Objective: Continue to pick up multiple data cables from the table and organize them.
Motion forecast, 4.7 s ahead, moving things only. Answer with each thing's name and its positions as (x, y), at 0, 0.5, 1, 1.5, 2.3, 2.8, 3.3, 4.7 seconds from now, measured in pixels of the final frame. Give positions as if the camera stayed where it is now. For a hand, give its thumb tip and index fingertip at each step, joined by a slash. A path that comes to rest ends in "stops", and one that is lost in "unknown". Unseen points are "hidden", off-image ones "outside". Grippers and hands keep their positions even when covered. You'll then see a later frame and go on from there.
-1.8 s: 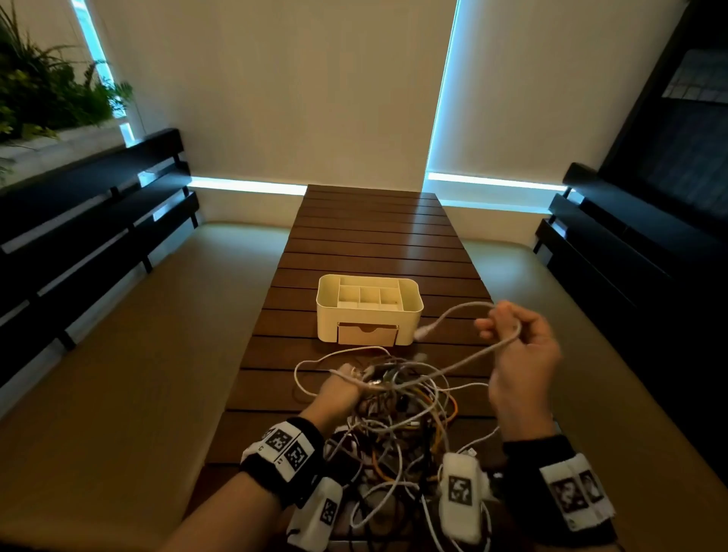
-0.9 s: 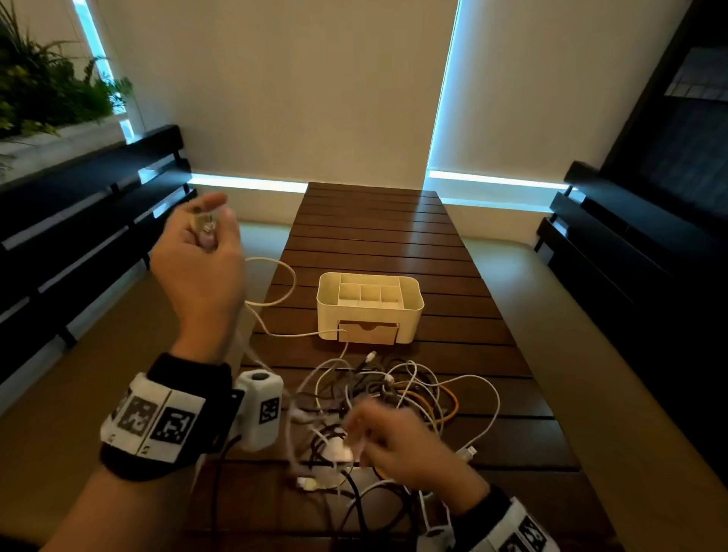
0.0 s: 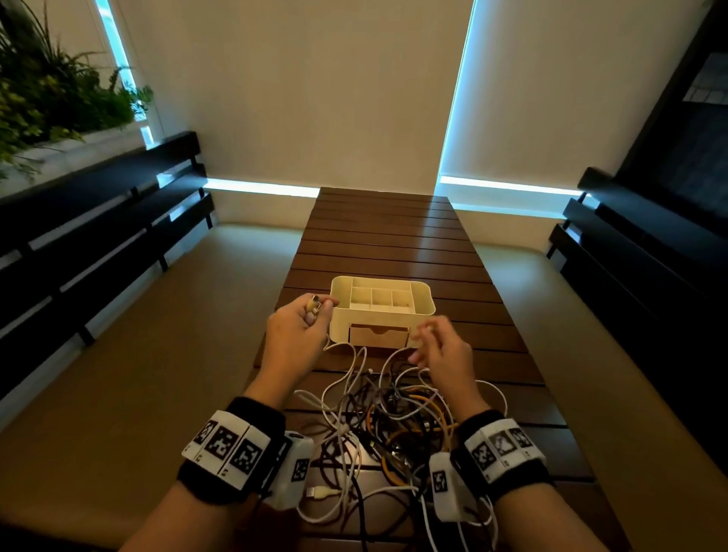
bunch of data cables: (339, 404) (391, 390) (394, 389) (333, 375) (288, 327) (343, 392) (327, 387) (348, 416)
white data cable: (398, 376) (433, 423) (416, 390) (394, 355) (378, 326) (443, 337) (480, 386) (458, 213)
left hand: (326, 300)/(339, 301) (399, 318)/(420, 309) (401, 314)/(419, 300) (279, 249)/(293, 251) (219, 193)/(233, 216) (395, 322)/(388, 309) (449, 372)/(454, 366) (385, 312)/(395, 329)
right hand: (422, 330)/(415, 329) (419, 310)/(406, 300) (406, 324)/(407, 321) (409, 368)/(410, 387) (439, 404)/(446, 424) (462, 338)/(450, 361) (470, 318)/(457, 335) (445, 287)/(443, 269)

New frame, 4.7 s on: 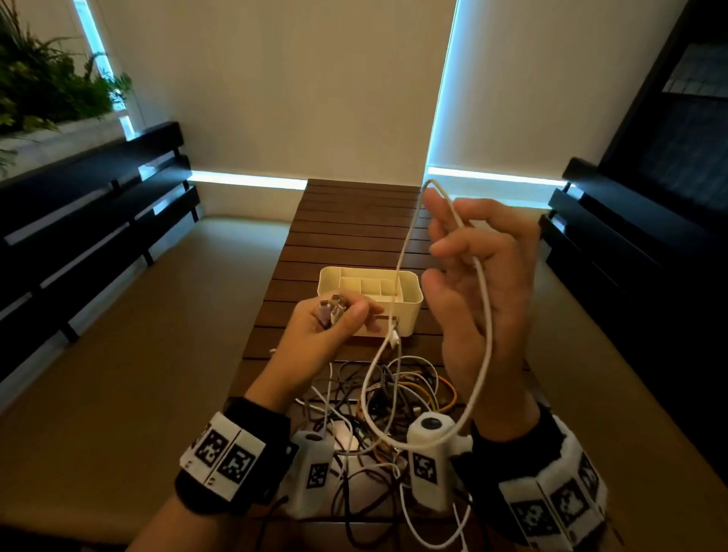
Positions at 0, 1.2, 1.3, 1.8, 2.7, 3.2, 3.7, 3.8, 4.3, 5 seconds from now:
bunch of data cables: (336, 398) (274, 385) (269, 392) (326, 395) (327, 380) (354, 387) (362, 394) (361, 396) (294, 343) (296, 378)
dark grey data cable: hidden (399, 422) (399, 422) (418, 443) (482, 288) (388, 376) (384, 373) (382, 375) (361, 331) (398, 377)
left hand: (371, 297)/(381, 313) (352, 367)/(341, 362) (338, 405)/(325, 371) (337, 337)/(348, 314) (321, 275)/(323, 299) (381, 314)/(383, 284) (383, 295)/(403, 310) (383, 291)/(397, 314) (210, 206)/(242, 224) (411, 359)/(412, 343)
right hand: (427, 268)/(425, 250) (436, 392)/(423, 392) (440, 411)/(426, 412) (435, 448)/(430, 453) (593, 188)/(583, 185) (391, 311)/(375, 291) (378, 317)/(380, 314) (378, 317)/(376, 318) (411, 374)/(408, 383) (414, 365)/(409, 372)

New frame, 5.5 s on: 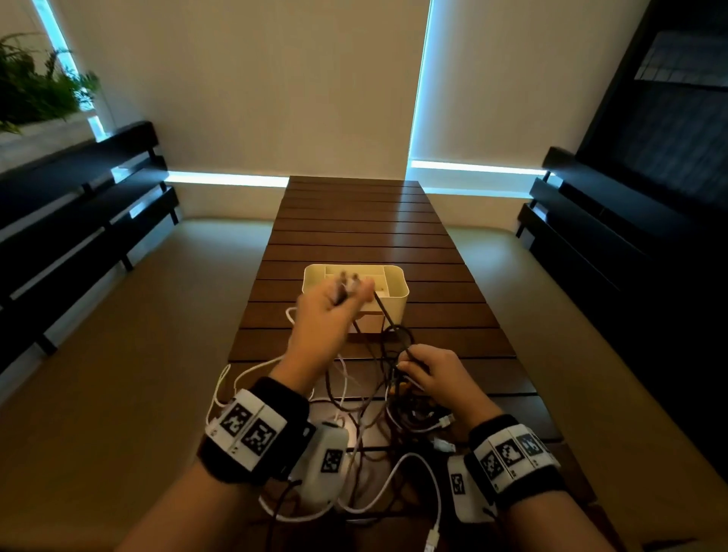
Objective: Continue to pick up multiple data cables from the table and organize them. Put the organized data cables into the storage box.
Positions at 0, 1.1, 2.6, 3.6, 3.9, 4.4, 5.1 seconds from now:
bunch of data cables: (336, 387) (298, 375) (295, 376) (322, 410) (320, 415) (317, 411) (329, 412)
dark grey data cable: (389, 330) (395, 374) (412, 314) (312, 356) (312, 361) hidden hidden
left hand: (368, 278)/(376, 296) (414, 350)/(410, 325) (403, 334)/(402, 332) (332, 301)/(325, 314) (308, 386)/(301, 322) (315, 334)/(314, 329) (350, 334)/(339, 339)
right hand: (398, 363)/(404, 371) (407, 355)/(406, 352) (387, 363)/(389, 364) (413, 410)/(412, 414) (494, 383)/(488, 369) (349, 418)/(345, 415) (436, 305)/(437, 299)

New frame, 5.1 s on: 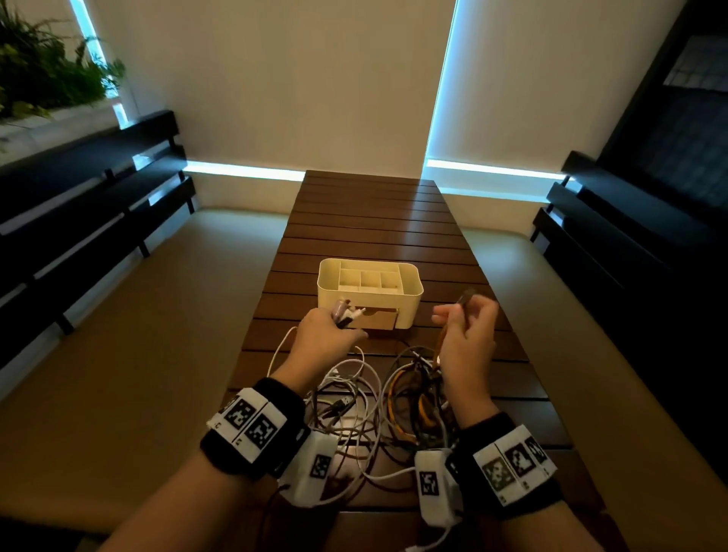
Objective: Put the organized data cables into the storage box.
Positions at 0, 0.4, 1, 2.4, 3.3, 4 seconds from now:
bunch of data cables: (344, 404) (354, 401) (354, 397) (333, 386) (315, 357) (365, 406)
orange data cable: (415, 398) (424, 412) (407, 398) (407, 343) (339, 268) (399, 329)
left hand: (367, 329)/(356, 333) (381, 289)/(380, 284) (387, 315)/(357, 307) (345, 263)/(334, 276) (224, 186)/(243, 210) (386, 292)/(396, 304)
right hand: (455, 304)/(456, 297) (439, 296)/(430, 268) (389, 317)/(389, 305) (411, 373)/(408, 379) (435, 369)/(438, 385) (396, 341)/(390, 351)

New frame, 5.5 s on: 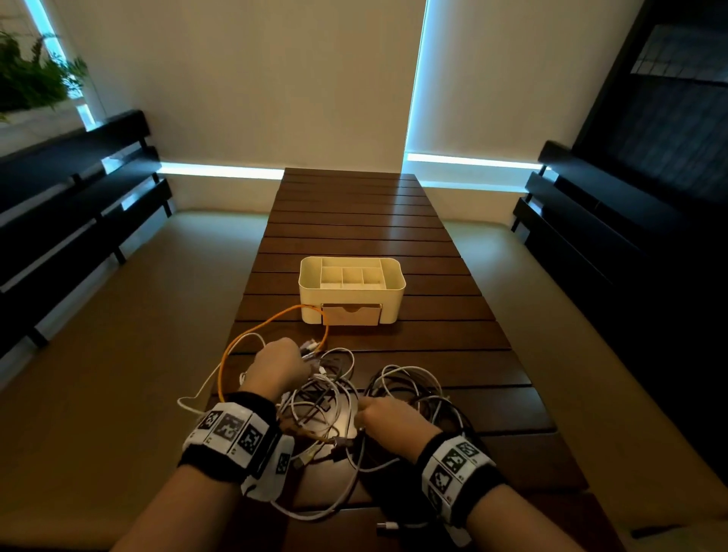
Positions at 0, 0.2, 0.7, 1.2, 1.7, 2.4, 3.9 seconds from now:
bunch of data cables: (321, 404) (317, 403) (318, 397) (338, 393) (336, 399) (338, 396) (308, 361)
orange data cable: (250, 332) (249, 332) (267, 363) (258, 352) (256, 353) (258, 350) (293, 332)
black data cable: (409, 398) (408, 397) (415, 368) (376, 369) (356, 375) (351, 370) (342, 286)
left hand: (317, 363)/(293, 367) (315, 332)/(300, 356) (317, 314)/(299, 328) (380, 318)/(343, 312) (378, 308)/(351, 309) (322, 267)/(342, 289) (279, 217)/(287, 233)
right hand: (370, 422)/(358, 422) (366, 424)/(363, 422) (426, 301)/(425, 303) (364, 317)/(361, 313) (352, 320)/(351, 330) (342, 331)/(356, 333) (395, 360)/(398, 378)

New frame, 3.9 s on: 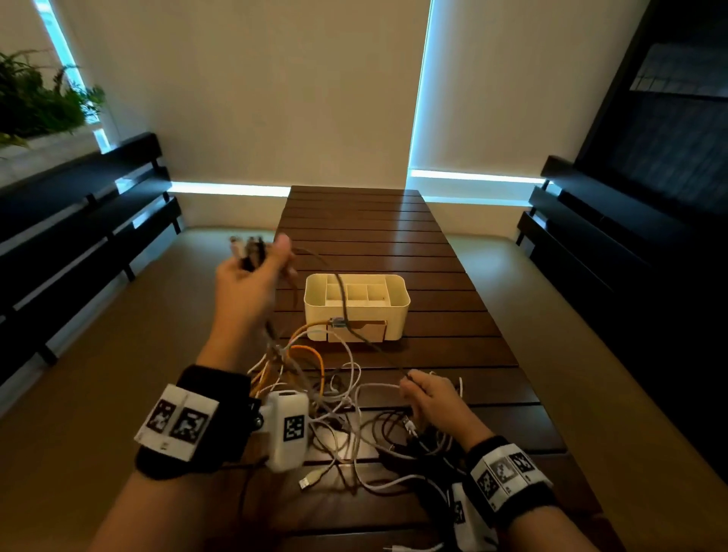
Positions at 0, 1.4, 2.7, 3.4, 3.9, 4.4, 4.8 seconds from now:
bunch of data cables: (313, 381) (334, 413) (316, 404) (326, 402) (330, 401) (363, 413) (372, 419)
orange data cable: (298, 353) (241, 386) (264, 394) (274, 392) stops
black data cable: (345, 313) (402, 352) (440, 281) (426, 252) (422, 264) (373, 326) (384, 344)
left hand: (285, 240)/(293, 256) (366, 321)/(349, 338) (406, 402)/(397, 393) (442, 408)/(441, 398) (421, 371)/(420, 373) (377, 333)/(380, 332) (394, 359)/(400, 360)
right hand: (400, 379)/(403, 397) (420, 365)/(413, 366) (468, 302)/(462, 303) (452, 278)/(446, 280) (433, 304)/(422, 298) (423, 377)/(427, 387) (408, 362)/(421, 380)

